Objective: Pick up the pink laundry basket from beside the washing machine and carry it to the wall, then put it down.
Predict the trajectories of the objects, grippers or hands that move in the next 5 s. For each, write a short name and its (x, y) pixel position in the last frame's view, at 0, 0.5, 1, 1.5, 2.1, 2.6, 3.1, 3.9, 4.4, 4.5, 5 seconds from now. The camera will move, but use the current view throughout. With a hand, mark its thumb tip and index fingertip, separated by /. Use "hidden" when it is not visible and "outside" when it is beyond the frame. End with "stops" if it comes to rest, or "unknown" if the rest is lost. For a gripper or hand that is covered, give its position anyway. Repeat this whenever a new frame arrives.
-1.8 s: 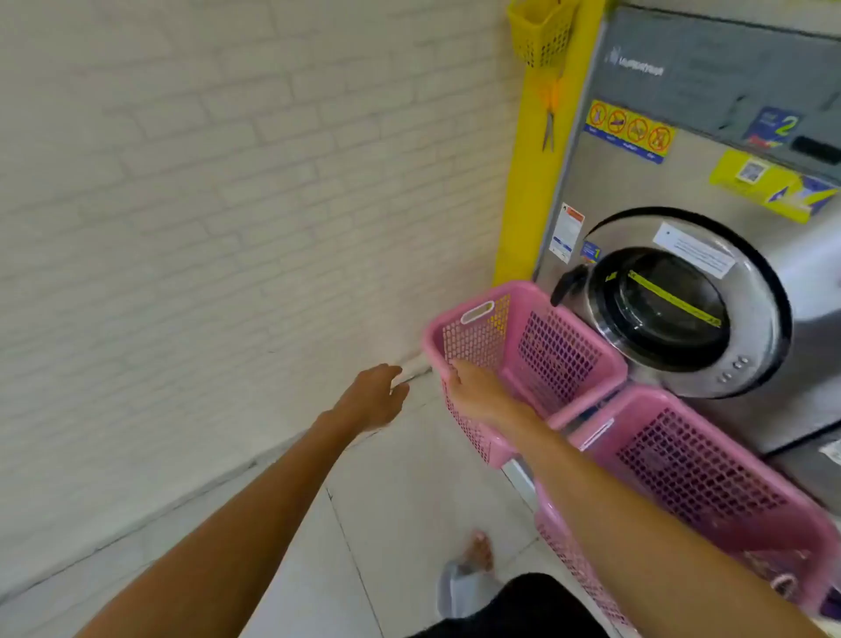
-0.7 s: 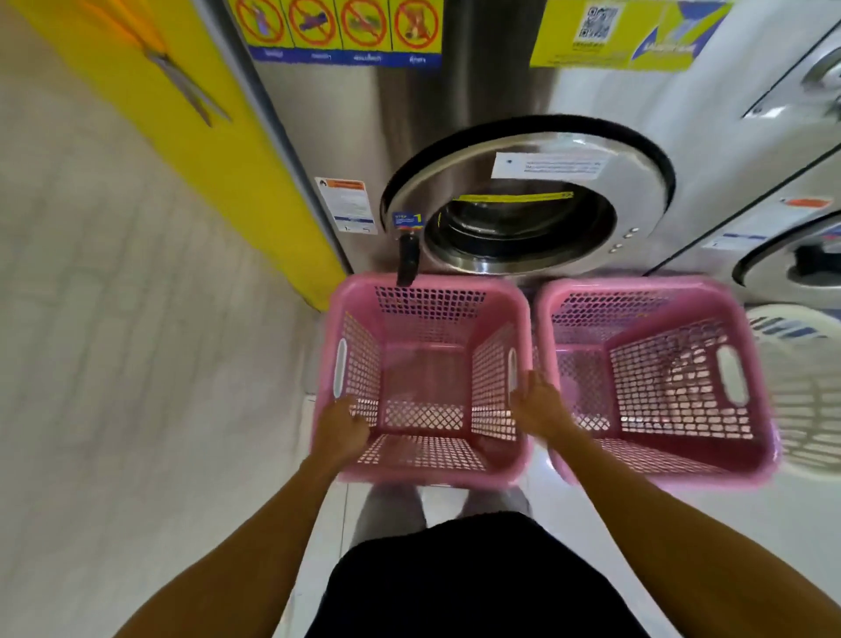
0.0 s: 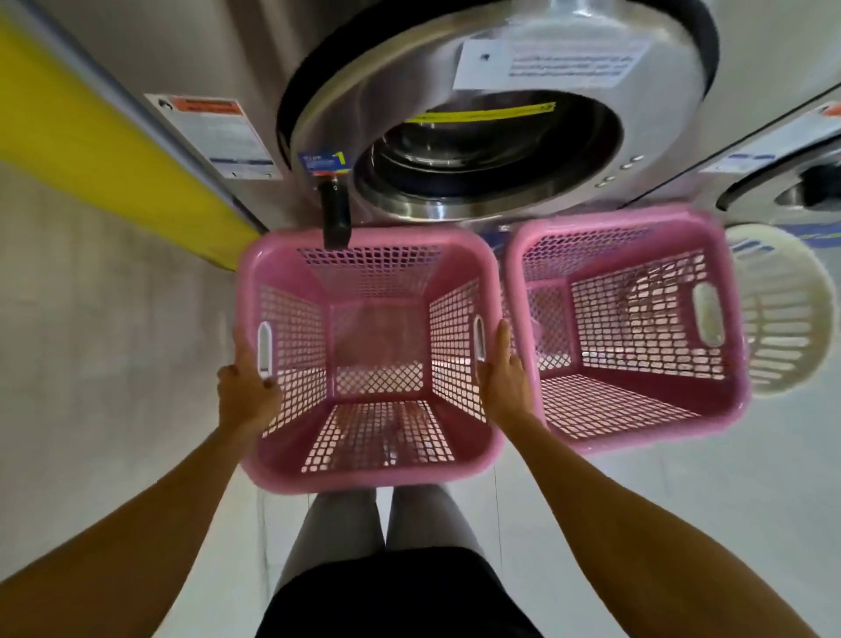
pink laundry basket: (373, 358) (356, 428) (318, 547) outside outside outside outside outside outside outside outside
left hand: (275, 378)/(240, 324) (231, 512)/(172, 453) outside outside outside outside outside outside outside outside outside
right hand: (482, 362)/(510, 320) (474, 376)/(450, 327) (366, 446)/(329, 401) outside outside outside outside outside outside outside outside

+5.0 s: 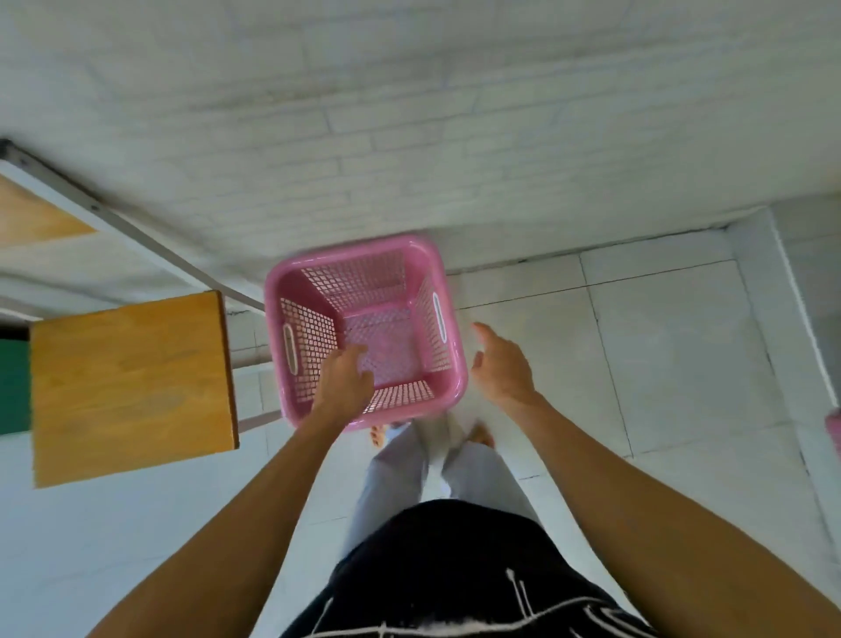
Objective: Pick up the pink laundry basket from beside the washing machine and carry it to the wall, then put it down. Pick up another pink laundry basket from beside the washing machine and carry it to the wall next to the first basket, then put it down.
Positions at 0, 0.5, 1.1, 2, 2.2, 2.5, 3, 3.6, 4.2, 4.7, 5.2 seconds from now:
pink laundry basket: (834, 431) (834, 431) (834, 431) (834, 431) (834, 431) outside outside outside outside (794, 438) (696, 392)
left hand: (365, 374)/(366, 351) (625, 391)/(630, 365) outside outside outside outside outside outside outside outside (725, 459)/(722, 415)
right hand: (475, 350)/(473, 324) (713, 422)/(708, 392) outside outside outside outside outside outside outside outside outside

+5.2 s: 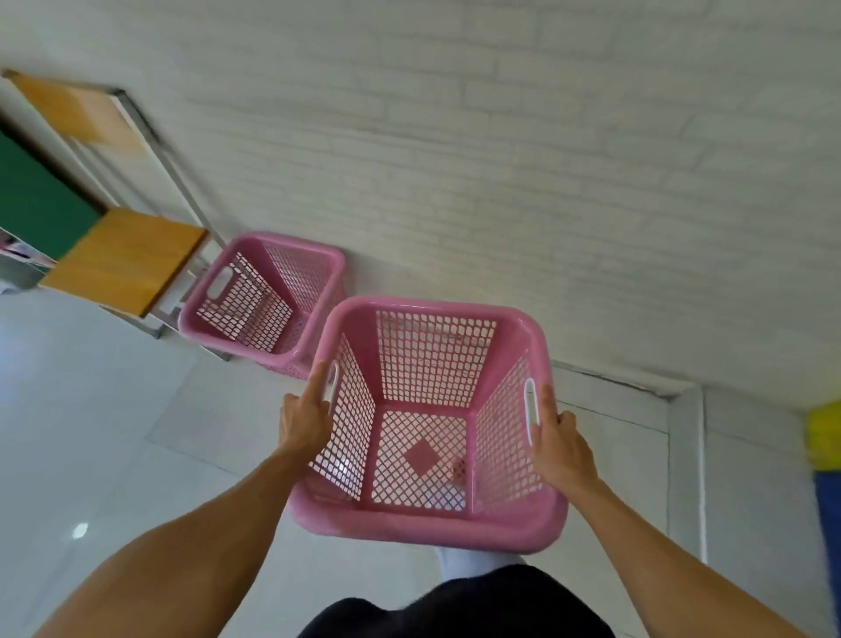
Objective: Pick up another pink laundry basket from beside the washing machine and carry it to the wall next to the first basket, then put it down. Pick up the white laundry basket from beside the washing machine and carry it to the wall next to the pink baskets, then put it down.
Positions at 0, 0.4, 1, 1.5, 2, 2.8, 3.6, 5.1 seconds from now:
pink laundry basket: (430, 424) (415, 383) (409, 378) (420, 373) (417, 370) (397, 339) stops
left hand: (330, 399)/(330, 351) (317, 335)/(328, 294) (320, 318)/(334, 282) (331, 326)/(346, 289) (335, 326)/(342, 293) (423, 375)/(443, 368) outside outside
right hand: (532, 425)/(547, 378) (500, 368)/(512, 317) (467, 344)/(480, 303) (465, 355)/(477, 324) (449, 353)/(466, 330) (466, 411)/(493, 396) outside outside

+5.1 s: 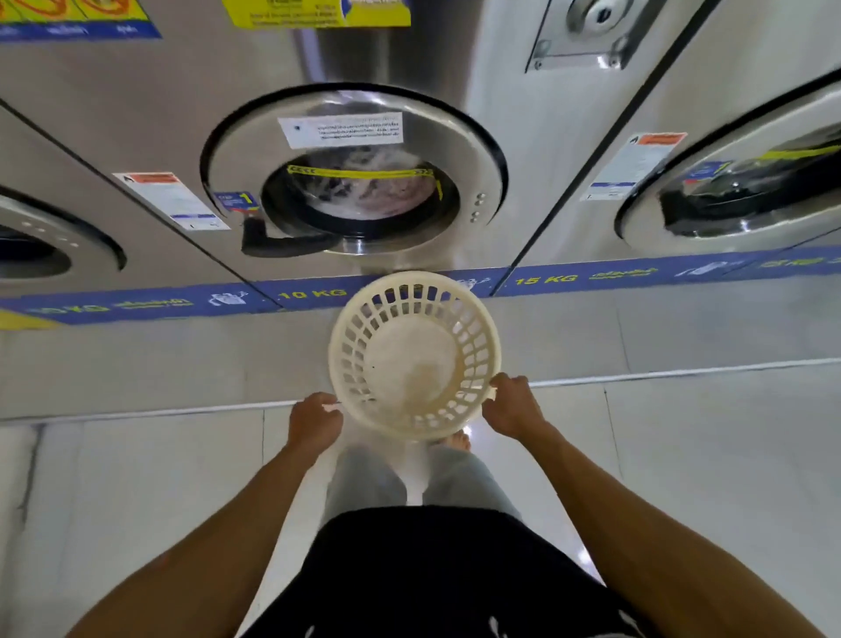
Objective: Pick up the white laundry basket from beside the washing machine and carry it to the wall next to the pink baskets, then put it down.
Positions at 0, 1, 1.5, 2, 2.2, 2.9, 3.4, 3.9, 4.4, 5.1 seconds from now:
round white laundry basket: (414, 355) (416, 373) (416, 417) (388, 444) (360, 481) outside outside outside outside (41, 620)
left hand: (331, 414)/(334, 401) (342, 391)/(334, 356) (315, 447)/(290, 413) (275, 561)/(229, 519) outside/(179, 619) outside outside outside outside outside
right hand: (488, 400)/(490, 390) (491, 340)/(482, 322) (492, 371)/(488, 322) (474, 388)/(441, 341) (441, 426)/(400, 382) (155, 606)/(82, 606) outside outside outside outside

